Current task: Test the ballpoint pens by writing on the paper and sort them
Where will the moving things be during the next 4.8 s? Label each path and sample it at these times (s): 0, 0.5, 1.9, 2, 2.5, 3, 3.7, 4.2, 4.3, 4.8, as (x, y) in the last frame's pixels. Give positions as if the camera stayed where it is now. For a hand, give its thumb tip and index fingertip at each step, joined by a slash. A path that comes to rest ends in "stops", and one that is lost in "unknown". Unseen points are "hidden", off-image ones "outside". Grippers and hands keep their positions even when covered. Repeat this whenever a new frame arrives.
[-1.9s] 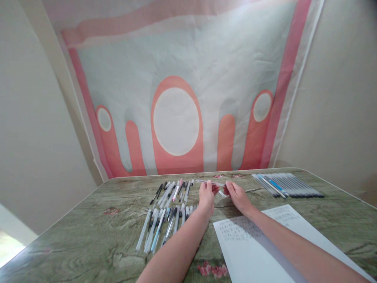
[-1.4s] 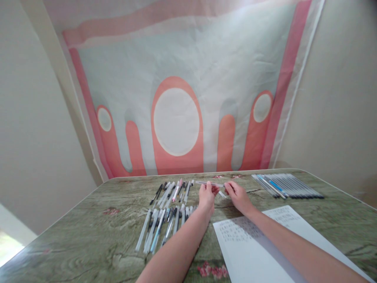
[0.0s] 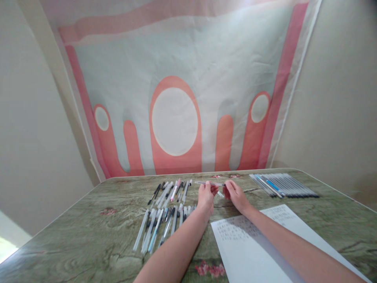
translucent white pen with dark end: (211, 184) (212, 183) (234, 173) (246, 165) (270, 192) (294, 207) (293, 206) (296, 206) (298, 205) (275, 202)
white paper sheet with handwriting: (273, 249) (273, 249) (273, 249) (267, 250) (265, 246) (261, 244) stops
left hand: (209, 181)/(211, 183) (209, 181)/(211, 182) (244, 198)/(249, 200) (278, 237)/(277, 228) outside/(278, 258) outside/(275, 250) outside/(273, 249) outside/(273, 249) outside/(274, 249) (209, 189)/(211, 187)
right hand: (227, 183)/(225, 191) (228, 181)/(226, 192) (237, 169)/(226, 170) (247, 162)/(236, 162) (264, 191)/(257, 189) (275, 207)/(277, 212) (278, 210)/(281, 214) (279, 207)/(282, 212) (279, 205)/(283, 211) (262, 198)/(257, 198)

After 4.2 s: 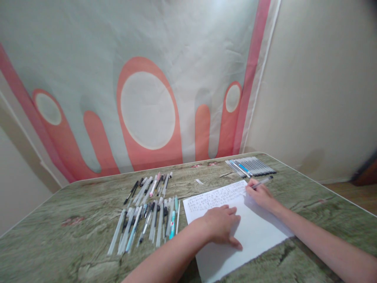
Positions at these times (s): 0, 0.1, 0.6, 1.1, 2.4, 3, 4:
translucent white pen with dark end: (259, 184) (261, 183) (243, 184) (212, 178) (200, 194) stops
left hand: (245, 254)/(242, 222) (246, 254)/(242, 223) (187, 180)/(190, 178) (181, 176)/(181, 176) (187, 179)/(187, 177) stops
right hand: (247, 187)/(249, 191) (247, 185)/(250, 189) (233, 182)/(230, 182) (206, 173)/(205, 176) (198, 195)/(193, 190) stops

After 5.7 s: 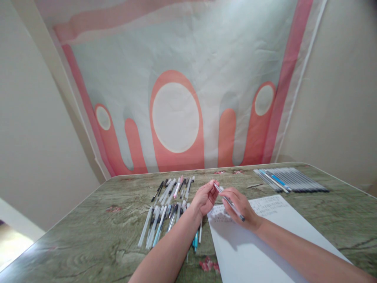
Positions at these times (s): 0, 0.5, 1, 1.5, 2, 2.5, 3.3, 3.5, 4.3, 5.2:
translucent white pen with dark end: (229, 202) (229, 200) (227, 190) (228, 192) (231, 190) (231, 193) (228, 200) (228, 198) (221, 190) (221, 190)
small translucent pen cap: hidden hidden hidden hidden hidden hidden (214, 187) (214, 183) (210, 179) (211, 179)
left hand: (213, 182)/(215, 182) (214, 182)/(216, 182) (212, 185)/(214, 184) (214, 186)/(212, 184) (218, 190)/(213, 185) (212, 184)/(212, 184) (214, 182)/(214, 181) (220, 185)/(215, 179) (219, 183)/(211, 173) (219, 183)/(212, 173)
right hand: (225, 202)/(219, 195) (226, 200)/(220, 193) (226, 195)/(220, 187) (229, 197)/(221, 191) (230, 193)/(223, 186) (227, 196)/(220, 187) (226, 200)/(217, 194) (226, 199)/(217, 193) (229, 202)/(220, 196) (229, 202)/(221, 199)

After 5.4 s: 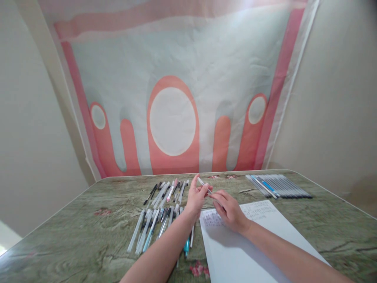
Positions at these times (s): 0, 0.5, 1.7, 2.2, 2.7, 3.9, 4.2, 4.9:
translucent white pen with dark end: (211, 193) (228, 180) (253, 184) (252, 186) stops
small translucent pen cap: (201, 182) (217, 171) hidden hidden hidden hidden hidden hidden
teal pen barrel: (187, 246) (187, 246) (187, 246) (187, 246) (187, 246) (187, 246) (186, 232) (193, 241)
white pen refill: (192, 237) (192, 237) (192, 237) (192, 237) (192, 237) (191, 231) (196, 228) (206, 221)
left hand: (208, 184)/(200, 175) (220, 198)/(211, 183) (226, 221)/(232, 219) (181, 188)/(184, 190) unknown
right hand: (217, 203)/(210, 199) (234, 188)/(231, 187) (258, 188)/(260, 189) (245, 187)/(247, 187) (235, 193)/(235, 194) (199, 240)/(195, 240) (198, 241)/(202, 242) (214, 225)/(211, 223)

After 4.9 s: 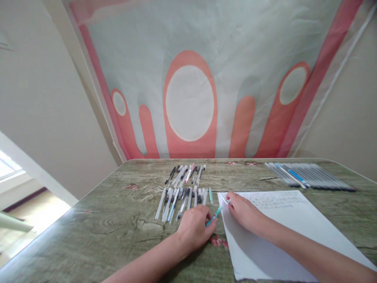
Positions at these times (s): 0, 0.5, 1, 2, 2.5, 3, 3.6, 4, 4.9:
teal pen barrel: (215, 216) (225, 193) (224, 197) (219, 196) (218, 196) (217, 195) (222, 197) stops
white pen refill: (226, 201) (243, 167) (235, 176) (218, 181) (219, 180) (218, 180) (224, 181) (226, 181) hidden
pale teal pen grip section: (211, 195) (211, 195) (211, 195) (209, 190) hidden hidden (229, 161) (227, 168) (223, 180)
left hand: (215, 220)/(210, 221) (226, 199)/(226, 199) (228, 201)/(227, 198) (226, 201)/(224, 199) (225, 201)/(223, 199) (224, 200)/(222, 198) (226, 202)/(223, 201) (227, 203)/(225, 202) (225, 200)/(224, 200)
right hand: (232, 206)/(228, 203) (244, 167)/(239, 167) (235, 177)/(233, 178) (213, 190)/(212, 185) (212, 193)/(211, 184) (211, 192)/(209, 186) (235, 156)/(231, 155) (230, 164)/(227, 162) (225, 177)/(222, 175)

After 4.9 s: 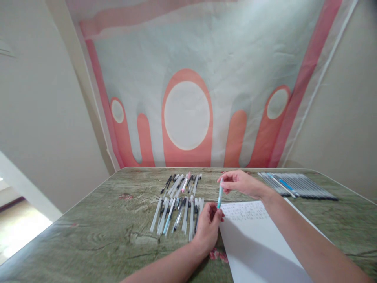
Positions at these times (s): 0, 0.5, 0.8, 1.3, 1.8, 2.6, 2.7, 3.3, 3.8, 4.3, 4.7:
teal pen barrel: (219, 205) (218, 206) (219, 204) (220, 205) (219, 205) (219, 207) (220, 208) (217, 206) (231, 213) (237, 209) (299, 191)
pale teal pen grip section: (221, 189) (224, 194) (227, 189) (227, 192) (226, 192) (226, 197) (226, 197) (224, 198) (234, 203) (237, 201) (286, 194)
left hand: (222, 210)/(221, 210) (220, 210)/(220, 209) (219, 209)/(219, 208) (220, 210)/(220, 208) (220, 210)/(220, 209) (221, 212)/(220, 212) (221, 213)/(220, 213) (219, 209)/(218, 206) (232, 226)/(234, 208) (243, 240)/(234, 205) (252, 265)/(252, 237)
right hand: (222, 186)/(219, 185) (222, 187)/(231, 192) (231, 194)/(223, 182) (230, 190)/(225, 185) (231, 188)/(232, 192) (230, 192)/(230, 195) (229, 191)/(233, 196) (228, 198)/(223, 196) (235, 198)/(233, 200) (236, 198)/(236, 200) (277, 195)/(276, 196)

